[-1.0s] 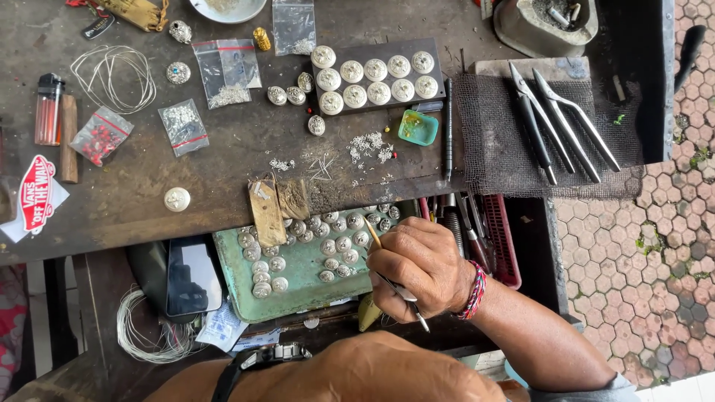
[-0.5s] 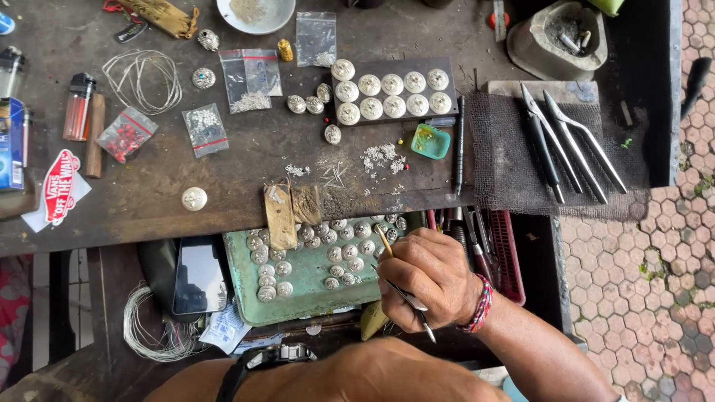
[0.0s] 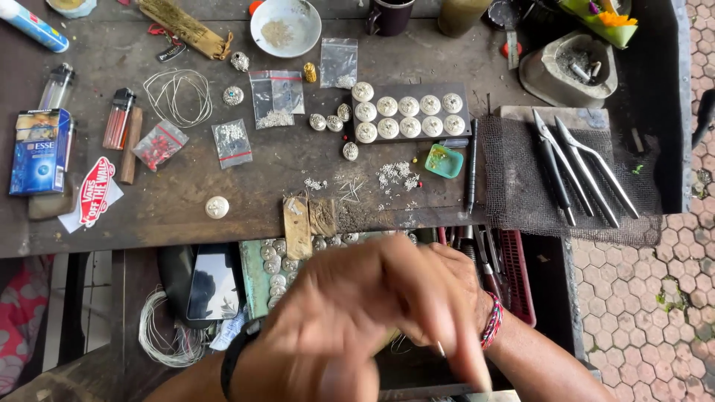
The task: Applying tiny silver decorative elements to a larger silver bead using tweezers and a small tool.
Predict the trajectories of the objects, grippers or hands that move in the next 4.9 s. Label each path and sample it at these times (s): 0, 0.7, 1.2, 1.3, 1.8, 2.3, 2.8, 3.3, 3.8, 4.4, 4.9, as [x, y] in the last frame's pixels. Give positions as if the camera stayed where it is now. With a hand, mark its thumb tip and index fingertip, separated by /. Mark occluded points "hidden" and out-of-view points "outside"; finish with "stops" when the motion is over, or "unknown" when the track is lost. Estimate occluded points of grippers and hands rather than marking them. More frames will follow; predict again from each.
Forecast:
round ornate silver bead: [217, 208] [217, 208] [217, 208] [217, 208] [217, 208] [226, 218] [233, 226] [238, 229] [237, 233] [320, 246] [334, 262]
metal tweezers: [417, 305] [417, 302] [415, 278] [416, 276] [415, 283] [410, 283] [409, 282] [409, 282] [409, 281] [453, 282] [512, 141]
thin brush tool with wooden tip: [412, 292] [407, 290] [414, 275] [414, 274] [413, 281] [412, 282] [407, 277] [408, 279] [408, 278] [447, 264] [532, 174]
left hand: [369, 382]/[441, 340] [347, 267]/[324, 255] [355, 297]/[341, 291] [354, 300]/[340, 294] [196, 215]/[172, 199] [219, 223]/[211, 213] [232, 241]/[207, 214] [236, 239]/[221, 218] [233, 241]/[216, 227] [338, 258]/[327, 228] [348, 267]/[339, 235]
right hand: [416, 285]/[432, 291] [388, 285]/[388, 276] [390, 270]/[398, 261] [391, 270]/[398, 261] [392, 273]/[397, 267] [389, 277]/[394, 265] [387, 273]/[391, 262] [387, 272]/[392, 263] [387, 274]/[390, 263] [430, 256]/[427, 244] [517, 153]/[522, 138]

